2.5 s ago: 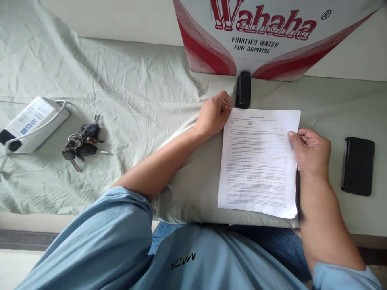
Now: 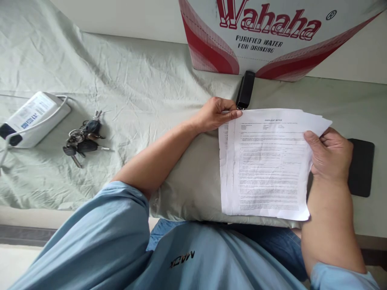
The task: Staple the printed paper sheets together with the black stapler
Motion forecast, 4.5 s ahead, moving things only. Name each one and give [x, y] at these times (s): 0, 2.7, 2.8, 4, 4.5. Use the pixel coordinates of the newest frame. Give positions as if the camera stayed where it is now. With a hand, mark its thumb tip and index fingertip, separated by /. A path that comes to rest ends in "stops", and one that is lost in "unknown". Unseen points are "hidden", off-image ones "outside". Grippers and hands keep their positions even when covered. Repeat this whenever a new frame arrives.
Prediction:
stack of printed paper sheets: [269, 164] [296, 96] [297, 99] [265, 163] [261, 165]
left hand: [253, 113]/[226, 120] [238, 105]/[228, 113] [237, 108]/[224, 118] [224, 110]/[229, 103] [224, 110]/[234, 113]

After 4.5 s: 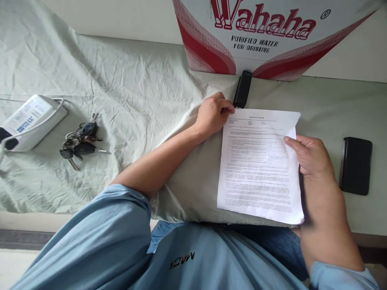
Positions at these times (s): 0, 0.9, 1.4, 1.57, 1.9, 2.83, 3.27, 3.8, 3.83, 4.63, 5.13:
stack of printed paper sheets: [260, 165] [267, 162] [266, 162] [266, 162] [266, 161] [266, 160] [268, 160] [267, 161] [266, 160] [306, 77] [298, 87]
left hand: [222, 110]/[232, 113] [222, 108]/[232, 105] [227, 107]/[230, 107] [228, 102]/[237, 94] [234, 110]/[241, 102] [243, 119]/[225, 118] [245, 107]/[224, 118] [245, 109]/[231, 116] [245, 109]/[231, 116] [221, 83]/[225, 91] [236, 124]/[229, 115]
right hand: [277, 138]/[283, 145] [287, 136]/[289, 142] [290, 136]/[288, 141] [289, 136]/[288, 140] [285, 134]/[288, 139] [289, 138]/[294, 134] [296, 136]/[297, 134] [293, 134]/[298, 134] [292, 134]/[297, 135] [313, 140]/[335, 102] [315, 159]/[349, 119]

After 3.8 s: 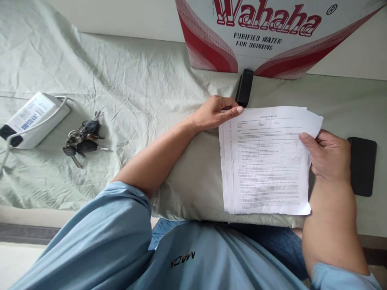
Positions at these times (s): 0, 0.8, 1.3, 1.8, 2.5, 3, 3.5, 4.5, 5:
stack of printed paper sheets: [267, 160] [310, 75] [301, 86] [312, 113] [268, 172] [261, 169] [257, 164] stops
left hand: [247, 108]/[233, 115] [223, 81]/[226, 89] [238, 123]/[231, 114] [238, 114]/[223, 116] [243, 144]/[225, 143] [228, 114]/[228, 108] [224, 108]/[228, 106] [224, 107]/[234, 105] [229, 105]/[241, 98]
right hand: [294, 134]/[299, 134] [316, 140]/[339, 101] [317, 159]/[353, 119] [306, 143]/[324, 127] [305, 155]/[299, 137] [291, 131]/[295, 144] [285, 128]/[294, 142] [286, 129]/[292, 136] [288, 128]/[294, 136]

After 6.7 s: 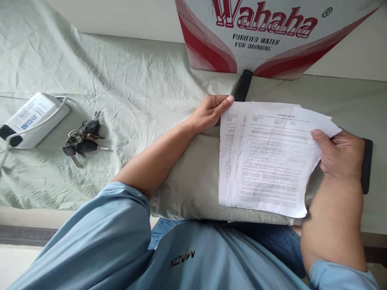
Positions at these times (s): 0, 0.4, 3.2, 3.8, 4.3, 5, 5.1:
stack of printed paper sheets: [271, 158] [266, 158] [291, 95] [263, 167] [262, 160] stops
left hand: [239, 97]/[219, 113] [249, 118]/[226, 119] [229, 95]/[220, 107] [239, 138]/[227, 138] [228, 117]/[226, 114] [227, 115]/[228, 112] [227, 116]/[229, 112]
right hand: [307, 130]/[310, 127] [296, 128]/[307, 125] [296, 148]/[297, 144] [296, 142]/[294, 140] [284, 135]/[289, 139] stops

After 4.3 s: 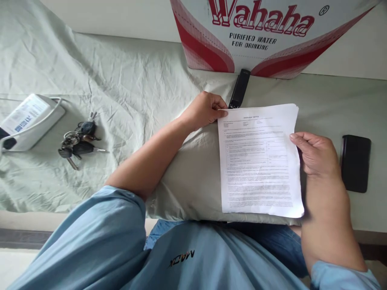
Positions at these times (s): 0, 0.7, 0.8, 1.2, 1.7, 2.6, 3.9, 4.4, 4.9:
left hand: [226, 117]/[224, 114] [225, 115]/[226, 112] [225, 116]/[227, 112] [226, 119]/[232, 114] [222, 114]/[225, 116] [222, 112]/[227, 114] [221, 111]/[225, 103] [222, 111]/[230, 112] [223, 105]/[231, 104]
right hand: [282, 135]/[287, 139] [283, 134]/[289, 138] [283, 134]/[288, 138] [283, 134]/[289, 139] [283, 133]/[289, 138] [287, 130]/[292, 136] [289, 124]/[292, 133] unknown

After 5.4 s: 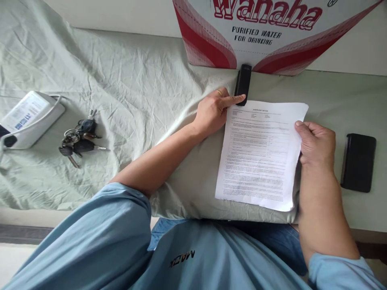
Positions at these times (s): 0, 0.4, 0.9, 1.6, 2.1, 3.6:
stack of printed paper sheets: [261, 155] [262, 168] [268, 161] [271, 164] [270, 164] [298, 78]
right hand: [290, 122]/[294, 131] [286, 133]/[290, 135] [295, 132]/[300, 129] [300, 131]/[307, 129] [304, 129]/[311, 126] [331, 135]/[326, 113]

